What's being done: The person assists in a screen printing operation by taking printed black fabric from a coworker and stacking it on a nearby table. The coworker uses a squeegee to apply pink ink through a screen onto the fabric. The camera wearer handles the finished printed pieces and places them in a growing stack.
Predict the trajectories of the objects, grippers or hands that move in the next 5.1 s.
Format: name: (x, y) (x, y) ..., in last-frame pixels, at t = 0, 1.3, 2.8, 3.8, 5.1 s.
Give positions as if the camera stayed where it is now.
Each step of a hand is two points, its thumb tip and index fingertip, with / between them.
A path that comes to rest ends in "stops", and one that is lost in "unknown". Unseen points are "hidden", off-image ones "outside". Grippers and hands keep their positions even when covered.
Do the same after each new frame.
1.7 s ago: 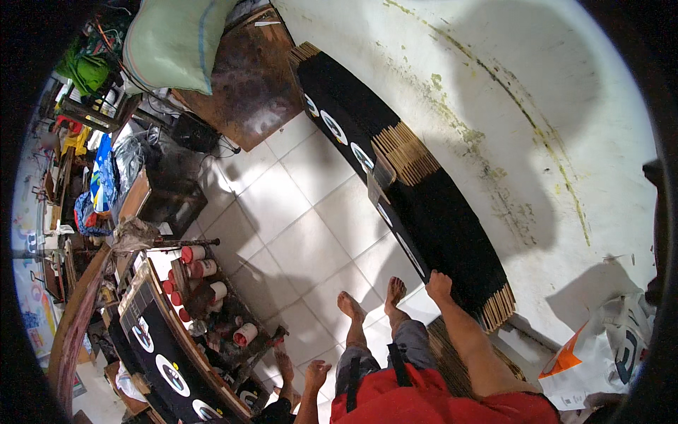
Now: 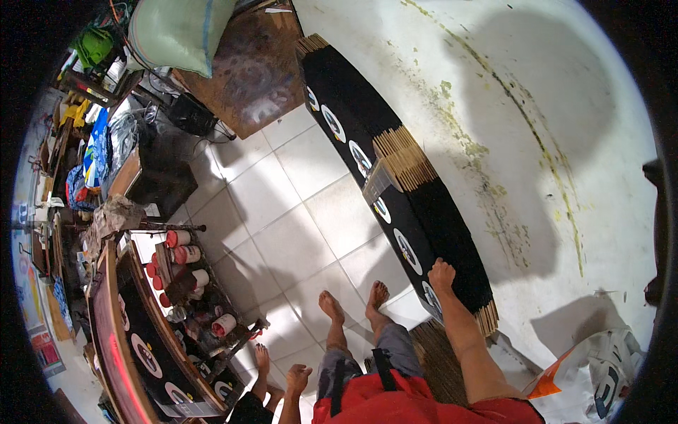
board with black cat-print fabric: (410, 252) (351, 341) stops
left hand: (311, 370)/(304, 368) (280, 343)/(278, 342) (294, 316)/(295, 317) (297, 317)/(298, 319) (299, 322)/(300, 323)
right hand: (437, 268)/(439, 264) (392, 312)/(399, 310) (372, 230)/(375, 226) (365, 223)/(372, 219) (353, 218)/(356, 221)

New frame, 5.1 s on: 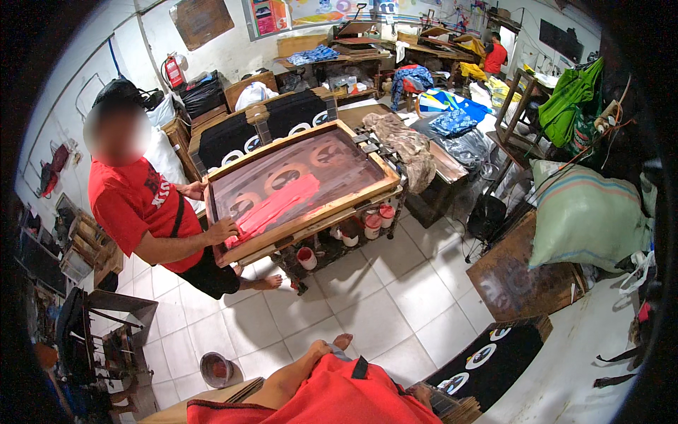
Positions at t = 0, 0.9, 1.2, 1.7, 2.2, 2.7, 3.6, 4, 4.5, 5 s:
board with black cat-print fabric: hidden hidden hidden hidden (297, 223) (288, 183) (331, 275) (404, 298) (456, 313) (442, 330)
left hand: (332, 351)/(327, 349) (330, 350)/(326, 350) (329, 352)/(325, 350) (322, 351)/(321, 352) (247, 272)/(246, 271) (222, 253)/(220, 256) (224, 299)/(223, 299) (369, 207)/(367, 194) (525, 175)/(502, 162) (473, 351)/(484, 322)
right hand: (413, 387)/(410, 390) (412, 385)/(409, 386) (412, 384)/(409, 385) (405, 386)/(404, 389) (368, 317)/(367, 317) (319, 212)/(319, 211) (365, 354)/(371, 346) (393, 423)/(404, 413) (385, 411)/(399, 403) (430, 421)/(452, 419)

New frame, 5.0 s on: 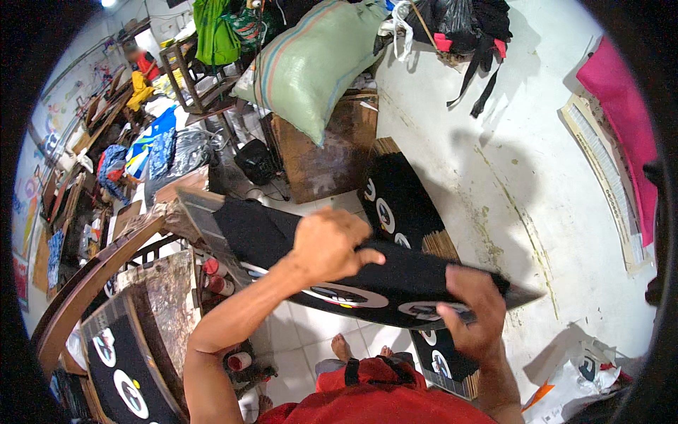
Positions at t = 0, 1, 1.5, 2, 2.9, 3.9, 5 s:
board with black cat-print fabric: (344, 278) (381, 258) (387, 231) (385, 219) (384, 213) stops
left hand: (378, 261)/(353, 241) (315, 375)/(307, 374) (339, 340)/(338, 344) (336, 355)/(336, 357) (332, 339)/(331, 342) (290, 337)/(289, 339) (287, 347)/(289, 350)
right hand: (439, 311)/(444, 292) (396, 242)/(399, 238) (399, 216)/(402, 214) (394, 211)/(400, 206) (407, 217)/(413, 210) (423, 280)/(424, 270) (418, 275)/(425, 262)

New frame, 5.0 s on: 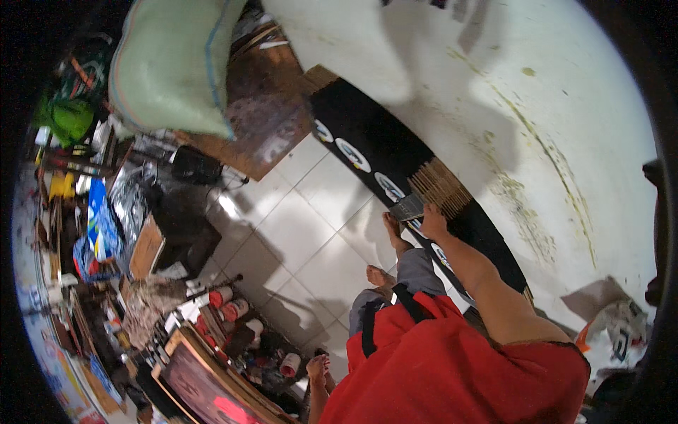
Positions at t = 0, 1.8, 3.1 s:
left hand: (322, 355)/(325, 356) (381, 371)/(381, 368) (344, 414)/(344, 416)
right hand: (425, 226)/(428, 207) (431, 266)/(427, 269) (393, 304)/(394, 299)

